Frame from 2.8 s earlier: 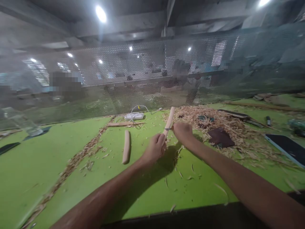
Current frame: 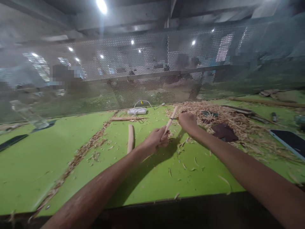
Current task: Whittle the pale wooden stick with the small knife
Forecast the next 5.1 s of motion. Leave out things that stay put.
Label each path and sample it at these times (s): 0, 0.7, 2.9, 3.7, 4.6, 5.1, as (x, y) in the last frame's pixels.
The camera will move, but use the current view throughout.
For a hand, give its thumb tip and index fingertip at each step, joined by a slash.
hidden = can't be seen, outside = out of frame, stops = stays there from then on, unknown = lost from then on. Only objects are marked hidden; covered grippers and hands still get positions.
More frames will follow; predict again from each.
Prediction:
pale wooden stick: (170, 123) (174, 121) (181, 129) (167, 127) (167, 130) (163, 135)
left hand: (166, 126)/(168, 134) (169, 128)/(165, 139) (175, 141)/(174, 145) (173, 134)/(172, 133) (175, 139)/(174, 131) (172, 128)/(168, 133)
right hand: (180, 118)/(180, 120) (188, 100)/(187, 110) (187, 114)/(187, 118) (174, 121)/(175, 123) (177, 118)/(177, 122) (176, 118)/(177, 121)

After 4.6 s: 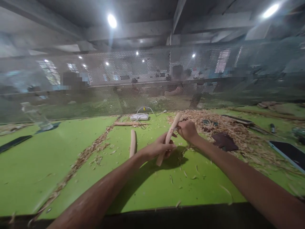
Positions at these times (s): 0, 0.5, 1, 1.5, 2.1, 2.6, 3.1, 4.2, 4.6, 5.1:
pale wooden stick: (169, 137) (165, 141) (164, 144) (164, 146) (164, 146) (164, 144) (165, 145) (171, 148) (163, 145) (164, 146)
small knife: (177, 127) (173, 126) (170, 129) (173, 129) (173, 128) (184, 120) (172, 130) (175, 127) (176, 126) (174, 129)
left hand: (176, 146)/(175, 138) (173, 135)/(170, 140) (168, 134)/(169, 141) (169, 134)/(168, 143) (169, 136)/(168, 145) (168, 133)/(168, 142) (171, 133)/(169, 142) (175, 137)/(174, 146) (169, 135)/(168, 142) (171, 136)/(168, 144)
right hand: (178, 126)/(178, 129) (177, 125)/(179, 128) (176, 128)/(176, 130) (179, 126)/(177, 128) (181, 127)/(179, 130) (185, 120)/(186, 123) (178, 130)/(177, 132) (195, 123)/(195, 124) (179, 127)/(179, 130) (180, 128)/(179, 131)

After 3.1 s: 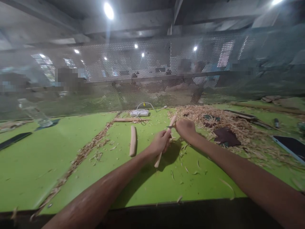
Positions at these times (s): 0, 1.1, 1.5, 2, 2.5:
pale wooden stick: (165, 141) (172, 144) (164, 140) (165, 142) (171, 148)
small knife: (173, 126) (176, 123) (177, 122) (175, 125) hidden
left hand: (172, 128)/(170, 138) (176, 133)/(175, 142) (170, 131)/(169, 138) (172, 131)/(169, 140) (182, 141)/(178, 150)
right hand: (179, 125)/(178, 128) (196, 119)/(197, 120) (180, 123)/(180, 126) (181, 123)/(180, 126) (192, 122)/(191, 124)

